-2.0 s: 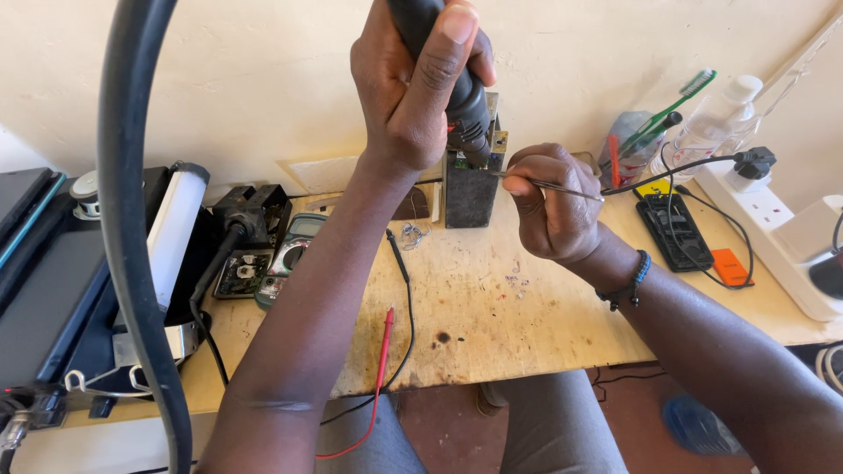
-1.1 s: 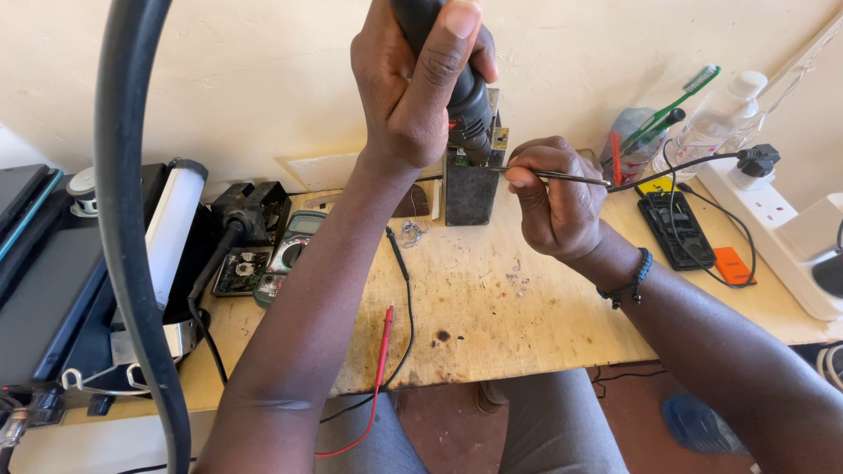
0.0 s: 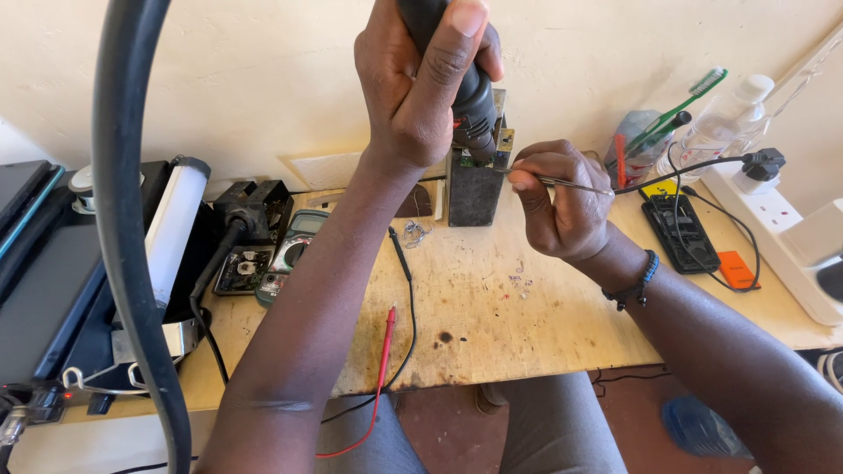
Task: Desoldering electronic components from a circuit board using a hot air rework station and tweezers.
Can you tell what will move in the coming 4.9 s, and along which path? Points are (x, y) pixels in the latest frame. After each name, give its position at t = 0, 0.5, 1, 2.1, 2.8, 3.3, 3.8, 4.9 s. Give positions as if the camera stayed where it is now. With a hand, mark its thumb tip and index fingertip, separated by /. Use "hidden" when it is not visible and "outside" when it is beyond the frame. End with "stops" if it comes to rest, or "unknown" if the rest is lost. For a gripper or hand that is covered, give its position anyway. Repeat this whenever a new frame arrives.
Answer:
metal tweezers: (558, 182) (539, 206) (537, 207) (533, 210) stops
left hand: (465, 11)/(474, 17) (470, 14)/(476, 19) (472, 20)/(477, 33) (475, 19)/(478, 45) (477, 18)/(479, 49) (476, 19)/(476, 38) stops
right hand: (517, 174)/(524, 165) (506, 191)/(519, 185) (506, 191)/(519, 185) (501, 192)/(513, 186) stops

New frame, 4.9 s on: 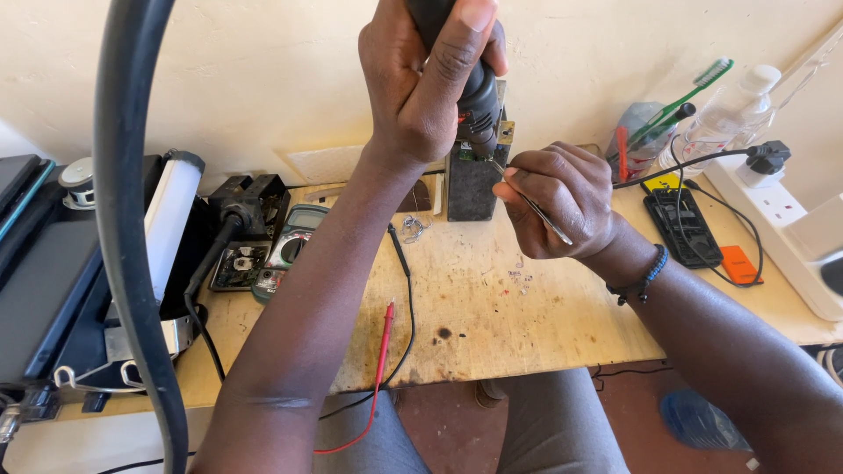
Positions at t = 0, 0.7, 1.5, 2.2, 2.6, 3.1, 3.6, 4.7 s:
left hand: (477, 5)/(478, 24) (475, 3)/(479, 26) (478, 1)/(481, 36) (478, 2)/(481, 38) (478, 4)/(477, 31) outside/(481, 39) (479, 1)/(480, 44) (476, 3)/(481, 52)

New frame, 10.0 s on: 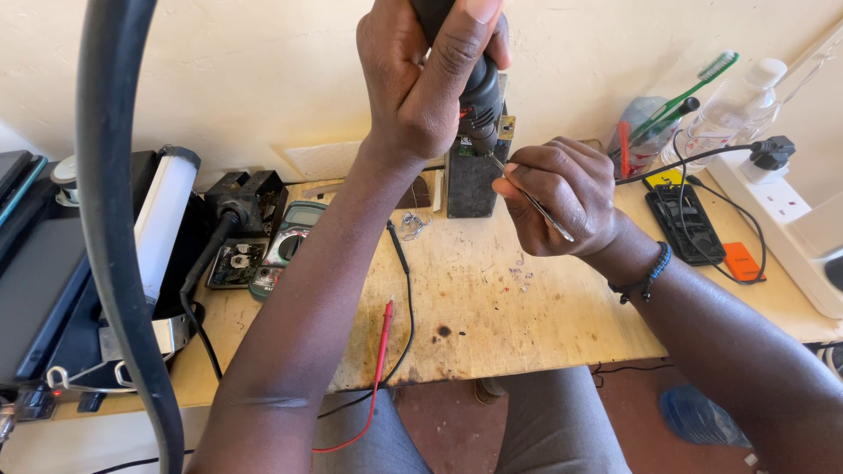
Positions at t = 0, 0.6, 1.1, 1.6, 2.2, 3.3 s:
left hand: outside/(485, 39) outside/(486, 40) outside/(486, 45) outside/(485, 42) outside/(485, 57) outside/(491, 65)

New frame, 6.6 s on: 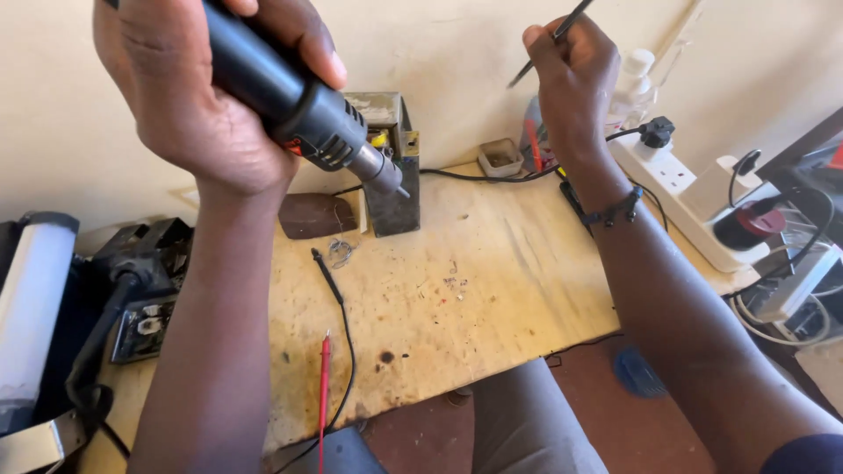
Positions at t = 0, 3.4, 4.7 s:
black hot air gun: (270, 90) (240, 216) (229, 227)
metal tweezers: (553, 39) hidden (465, 198)
right hand: (530, 31)/(534, 56) (243, 185)/(203, 188) (213, 245)/(215, 230)

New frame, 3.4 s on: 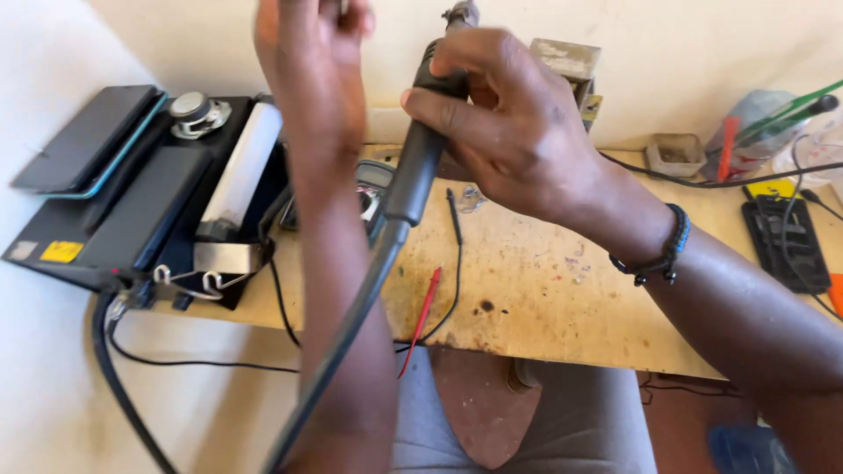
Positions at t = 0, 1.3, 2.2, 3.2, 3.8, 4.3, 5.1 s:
black hot air gun: (429, 125) (402, 140) (406, 137) (320, 218) (170, 290) (194, 255) (187, 304)
right hand: (438, 99)/(412, 91) (392, 148)/(396, 137) (399, 116)/(396, 114) (334, 212)/(355, 200) (202, 308)/(192, 291) (252, 280)/(227, 272) (531, 135)/(522, 121)

